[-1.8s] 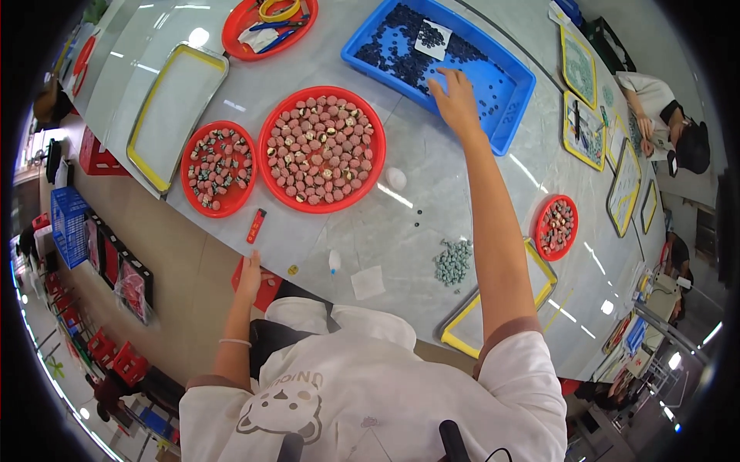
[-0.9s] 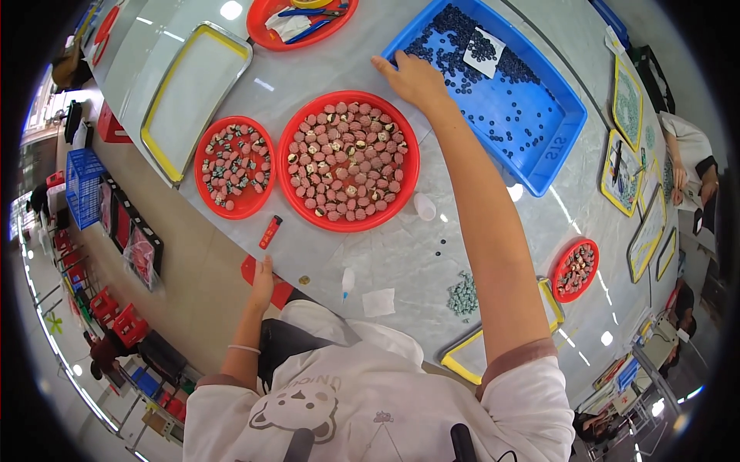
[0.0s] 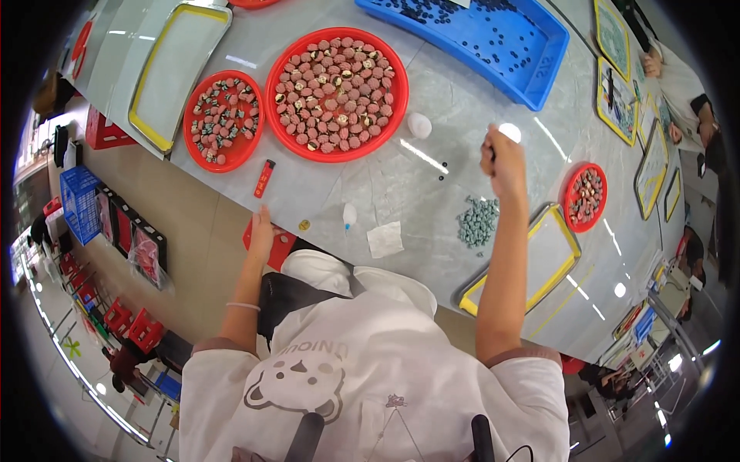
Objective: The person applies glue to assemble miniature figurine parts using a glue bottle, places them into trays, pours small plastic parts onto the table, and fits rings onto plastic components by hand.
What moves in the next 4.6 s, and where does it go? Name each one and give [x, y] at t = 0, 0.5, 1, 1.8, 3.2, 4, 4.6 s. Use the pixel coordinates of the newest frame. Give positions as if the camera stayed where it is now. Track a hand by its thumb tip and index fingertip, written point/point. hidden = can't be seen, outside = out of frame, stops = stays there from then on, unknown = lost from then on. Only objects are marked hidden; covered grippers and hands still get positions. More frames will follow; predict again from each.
handful of dark blue rings: [491, 155] [453, 172] [419, 182] [365, 198] [361, 210] stops
white tissue: [385, 239] [385, 239] [385, 239] [385, 239] [381, 248] [402, 259] [402, 259]
glue bottle with blue tip: [349, 215] [349, 215] [349, 215] [349, 215] [349, 215] [350, 217] [443, 178]
left hand: [264, 205]/[273, 205] [267, 197]/[274, 210] [270, 202]/[280, 207] [286, 201]/[300, 213] [277, 200]/[290, 194] [273, 194]/[291, 193] [290, 249]/[305, 244]
right hand: [493, 123]/[491, 143] [446, 149]/[443, 166] [415, 161]/[424, 172] [409, 182]/[415, 172] [382, 264]/[397, 253] [355, 226]/[368, 213] [439, 191]/[457, 183]

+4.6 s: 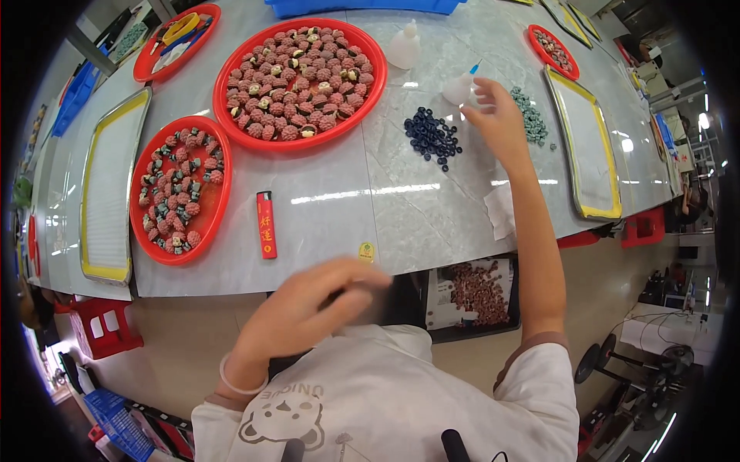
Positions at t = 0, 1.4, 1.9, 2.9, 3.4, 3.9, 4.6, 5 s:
small gray-green figurine part: hidden hidden [529, 140] [463, 219] [463, 214] [465, 218] [494, 165] [494, 165]
dark blue ring: hidden hidden hidden [461, 217] [459, 216] [461, 221] [497, 164] [497, 164]
left hand: [366, 299]/[381, 277] [394, 232]/[401, 207] [432, 186]/[435, 180] [456, 223]/[443, 206] [454, 227]/[443, 204] [455, 221]/[452, 200] [417, 179]/[423, 175] [417, 182]/[425, 176]
right hand: [468, 109]/[474, 91] [537, 145]/[535, 136] [532, 146]/[530, 138] [469, 227]/[476, 208] [470, 221]/[477, 210] [474, 219]/[477, 208] [519, 166]/[521, 149] [536, 141]/[533, 132]

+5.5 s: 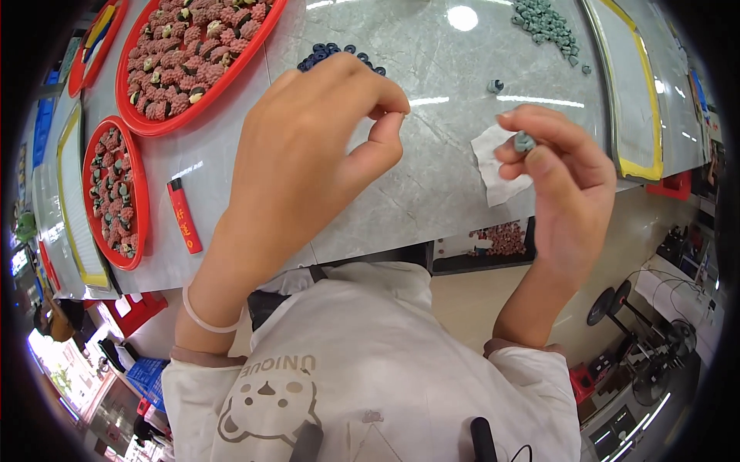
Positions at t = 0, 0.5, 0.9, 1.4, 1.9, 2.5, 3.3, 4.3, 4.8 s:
small gray-green figurine part: [524, 142] [406, 203] [399, 220] [433, 232] [534, 100] [508, 97] stops
small gray-green figurine part: hidden hidden hidden hidden hidden [532, 36] [406, 237] [390, 253] [483, 208]
dark blue ring: hidden [393, 193] [390, 215] [421, 236] [536, 97] [513, 95] stops
dark blue ring: hidden hidden hidden hidden [340, 130] [370, 172] [383, 238] [450, 220] [480, 211]
left hand: [372, 127]/[380, 114] [383, 192]/[392, 163] [392, 213]/[390, 183] [423, 248]/[405, 202] [322, 133]/[322, 126] [349, 184]/[345, 175] [380, 239]/[377, 218] [387, 260]/[373, 241] [347, 213]/[329, 156]
right hand: [541, 148]/[524, 113] [425, 214]/[444, 193] [427, 225]/[428, 223] [447, 247]/[467, 205] [544, 107]/[547, 89] [548, 46]/[548, 33] [432, 247]/[436, 218] [404, 271]/[426, 246] [499, 221]/[512, 185]

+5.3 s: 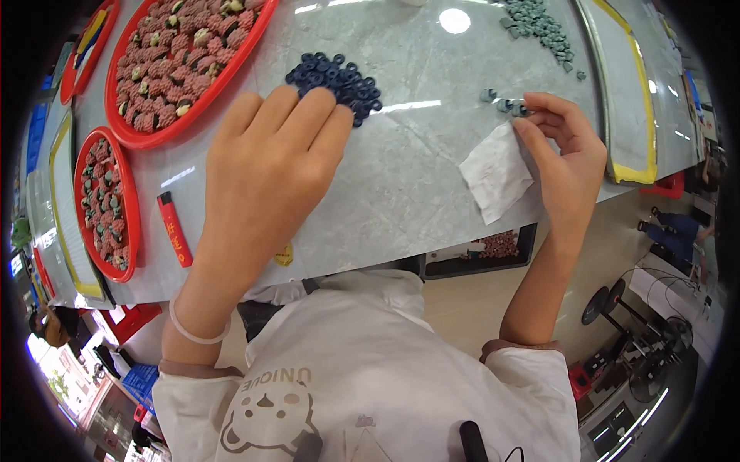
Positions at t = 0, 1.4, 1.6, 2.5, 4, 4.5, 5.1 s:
small gray-green figurine part: hidden [441, 232] [436, 241] [422, 252] [530, 120] stops
small gray-green figurine part: hidden hidden hidden hidden [521, 42] [449, 215] [364, 260]
dark blue ring: hidden [396, 239] [399, 239] [412, 252] [535, 118] stops
dark blue ring: hidden hidden hidden hidden [298, 188] [365, 238] [356, 254]
left hand: [320, 128]/[328, 115] [362, 249]/[369, 234] [363, 249]/[371, 236] [392, 279]/[370, 232] [281, 205]/[271, 188] [345, 254]/[337, 225] [329, 260]/[332, 245]
right hand: [531, 122]/[536, 101] [431, 257]/[422, 231] [434, 264]/[421, 237] [409, 258]/[416, 251] [530, 47]/[528, 32] [461, 235]/[453, 181] [388, 285]/[392, 228]

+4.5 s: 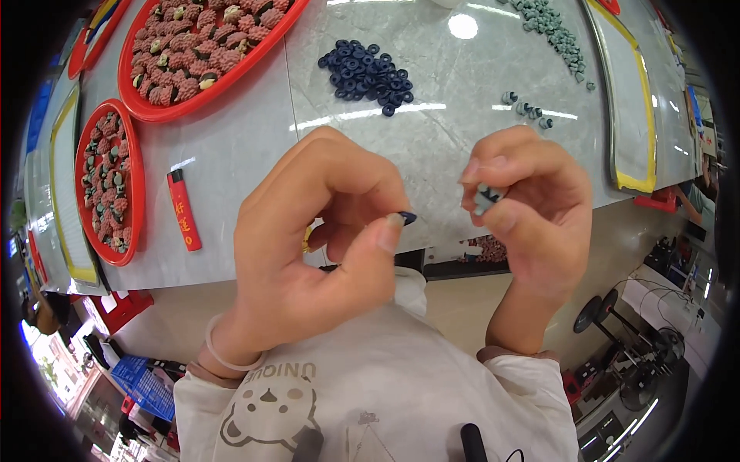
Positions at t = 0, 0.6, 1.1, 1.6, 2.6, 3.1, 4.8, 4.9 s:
small gray-green figurine part: [486, 199] [408, 236] [419, 221] [436, 221] [570, 183] [547, 132] stops
dark blue ring: [406, 217] [400, 229] [409, 227] [430, 239] [573, 183] [551, 134] stops
left hand: [384, 233]/[378, 204] [365, 240]/[380, 220] [379, 235]/[387, 216] [424, 269]/[391, 223] [378, 132]/[376, 113] [377, 115]/[380, 109] [350, 126]/[352, 117] [355, 140]/[355, 129]
right hand: [496, 218]/[490, 168] [429, 264]/[437, 206] [426, 251]/[441, 196] [440, 265]/[459, 211] [565, 212]/[575, 172] [557, 145]/[562, 130] [584, 195]/[583, 168] [574, 200]/[576, 171]

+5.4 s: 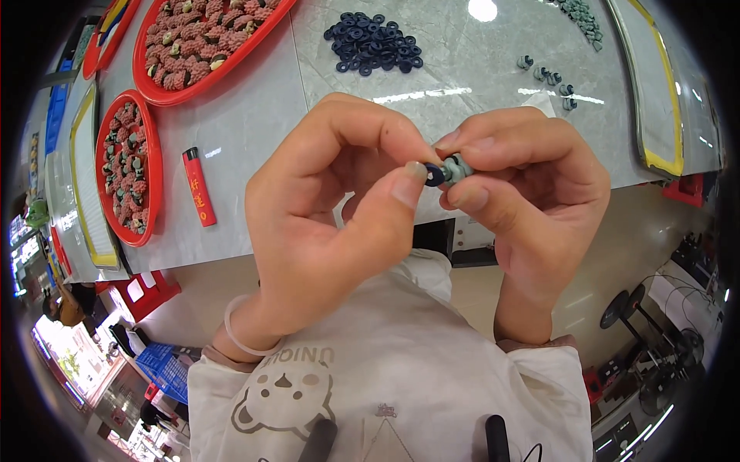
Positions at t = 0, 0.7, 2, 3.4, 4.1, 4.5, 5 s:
small gray-green figurine part: [456, 169] [447, 200] [572, 109] [561, 101] stops
small gray-green figurine part: hidden hidden hidden [491, 190] [445, 222] [575, 142] [571, 109]
dark blue ring: [432, 174] hidden [574, 107] [564, 99] stops
dark blue ring: hidden hidden hidden [441, 205] [440, 220] [576, 140] [574, 107]
left hand: [421, 179]/[409, 154] [412, 223]/[398, 193] [359, 76]/[356, 67] [422, 206]/[409, 194] [433, 248]/[407, 197] [355, 134]/[346, 106] [331, 75]/[327, 68]
right hand: [453, 193]/[482, 147] [449, 244]/[475, 193] [572, 119]/[582, 103] [514, 222]/[503, 164] [453, 224]/[470, 231] [571, 159]/[582, 127] [584, 114]/[590, 100]

